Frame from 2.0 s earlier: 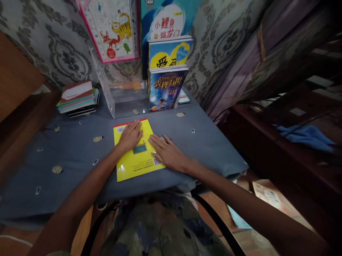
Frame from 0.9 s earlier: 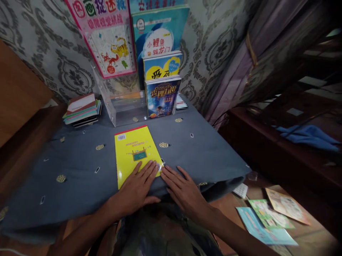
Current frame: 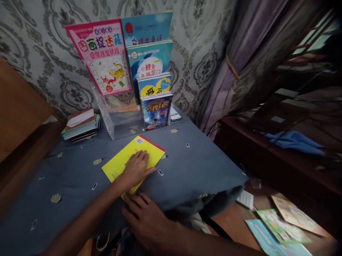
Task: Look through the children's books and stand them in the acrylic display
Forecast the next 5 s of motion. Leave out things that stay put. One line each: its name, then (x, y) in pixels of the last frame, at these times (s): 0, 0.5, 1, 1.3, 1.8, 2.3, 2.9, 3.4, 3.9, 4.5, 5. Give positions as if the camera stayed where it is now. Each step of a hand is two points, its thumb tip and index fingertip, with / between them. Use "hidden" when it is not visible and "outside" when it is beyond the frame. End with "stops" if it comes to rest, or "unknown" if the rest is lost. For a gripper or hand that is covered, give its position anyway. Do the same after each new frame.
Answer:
yellow workbook: (133, 163) (134, 161) (134, 160) (134, 161) (138, 166) (137, 160) (137, 161) (138, 160) (139, 162) (139, 163) (150, 187)
left hand: (154, 167)/(149, 157) (155, 161)/(154, 163) (153, 159)/(152, 162) (155, 162)/(154, 162) (149, 158)/(149, 152) (157, 182)/(157, 175) (154, 178)/(154, 178) (146, 192)/(153, 177) (134, 195)/(141, 178) (133, 191)/(140, 180) unknown
right hand: (127, 228)/(121, 210) (171, 159)/(164, 154) (167, 153)/(162, 143) (161, 160)/(154, 155) (147, 148)/(143, 145) (146, 147)/(141, 142) (162, 170)/(155, 169) (167, 186)/(156, 174) (145, 170)/(141, 159) (143, 157)/(140, 147) (171, 212)/(157, 181)

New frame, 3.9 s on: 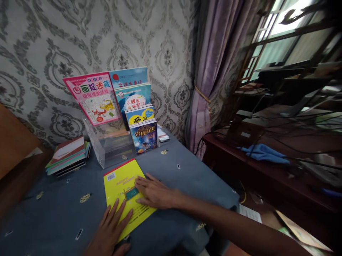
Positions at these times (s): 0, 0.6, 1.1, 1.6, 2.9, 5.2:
yellow workbook: (129, 192) (130, 193) (141, 224) (132, 208) (120, 166) (78, 87)
right hand: (136, 202)/(132, 188) (134, 185)/(131, 174) (167, 254)/(149, 214) (162, 211)/(150, 196) (138, 162)/(140, 164) unknown

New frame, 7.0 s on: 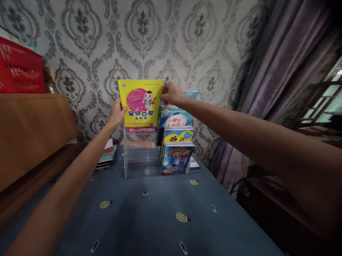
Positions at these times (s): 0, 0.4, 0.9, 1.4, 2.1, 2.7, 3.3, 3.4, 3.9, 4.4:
reddish-brown and white picture puzzle book: (108, 146) (108, 146) (108, 146) (108, 146) (108, 146) (99, 151) (97, 169) (97, 175) (101, 198) (103, 215)

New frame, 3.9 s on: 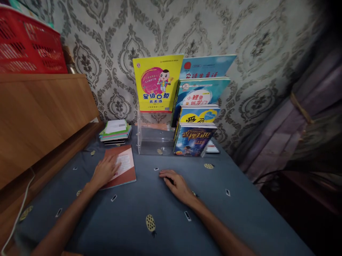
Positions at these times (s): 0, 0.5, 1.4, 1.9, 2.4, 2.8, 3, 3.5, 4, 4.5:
reddish-brown and white picture puzzle book: (118, 166) (120, 179) (172, 192) (172, 189) stops
left hand: (119, 165)/(119, 159) (119, 174)/(118, 163) (165, 178)/(166, 169) (164, 175)/(171, 165) unknown
right hand: (164, 178)/(157, 178) (165, 178)/(158, 176) (173, 174)/(165, 169) (179, 173)/(176, 162) (181, 174)/(179, 162) (180, 173)/(177, 163) (176, 174)/(172, 164) (170, 174)/(166, 164) (170, 174)/(168, 164) (174, 174)/(176, 163)

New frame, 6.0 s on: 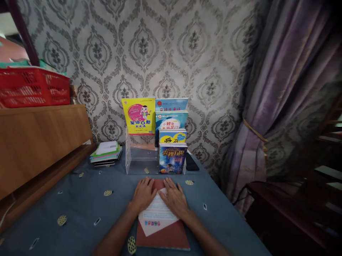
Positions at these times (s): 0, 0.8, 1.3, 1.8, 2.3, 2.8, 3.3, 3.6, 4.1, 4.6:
reddish-brown and white picture puzzle book: (160, 211) (160, 211) (160, 211) (160, 211) (160, 211) (160, 211) (160, 211) (160, 211) (160, 211) (157, 197)
left hand: (156, 188)/(155, 180) (154, 188)/(154, 181) (164, 190)/(171, 183) (167, 198)/(174, 194) (183, 254)/(185, 225) (182, 237)/(182, 217) (179, 230)/(180, 212) (179, 229)/(181, 214) (174, 238)/(184, 234) (146, 184)/(152, 180)
right hand: (162, 191)/(163, 180) (172, 186)/(166, 179) (174, 182)/(167, 175) (171, 186)/(166, 178) (170, 187)/(166, 178) (171, 187)/(165, 180) (171, 188)/(165, 181) (168, 190)/(165, 182) stops

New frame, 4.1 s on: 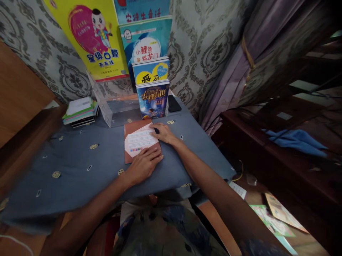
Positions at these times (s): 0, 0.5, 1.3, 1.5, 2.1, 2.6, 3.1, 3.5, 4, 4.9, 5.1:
reddish-brown and white picture puzzle book: (142, 140) (139, 140) (141, 141) (141, 141) (141, 141) (141, 141) (143, 147) (144, 161) (143, 175) (141, 125) (142, 135)
left hand: (156, 162)/(164, 158) (129, 132)/(135, 128) (122, 130)/(128, 124) (122, 130)/(128, 124) (123, 130)/(129, 125) (123, 130)/(129, 125) (126, 134)/(131, 129) (127, 143)/(133, 138) (126, 151)/(133, 146) (125, 139)/(131, 140) (126, 146)/(129, 149)
right hand: (151, 133)/(148, 126) (151, 133)/(148, 128) (125, 143)/(122, 141) (124, 152)/(120, 148) (124, 185)/(118, 170) (152, 179)/(147, 159) (163, 178)/(155, 164) (169, 186)/(158, 181) (165, 188)/(156, 182) (155, 125)/(156, 127) (151, 130)/(157, 135)

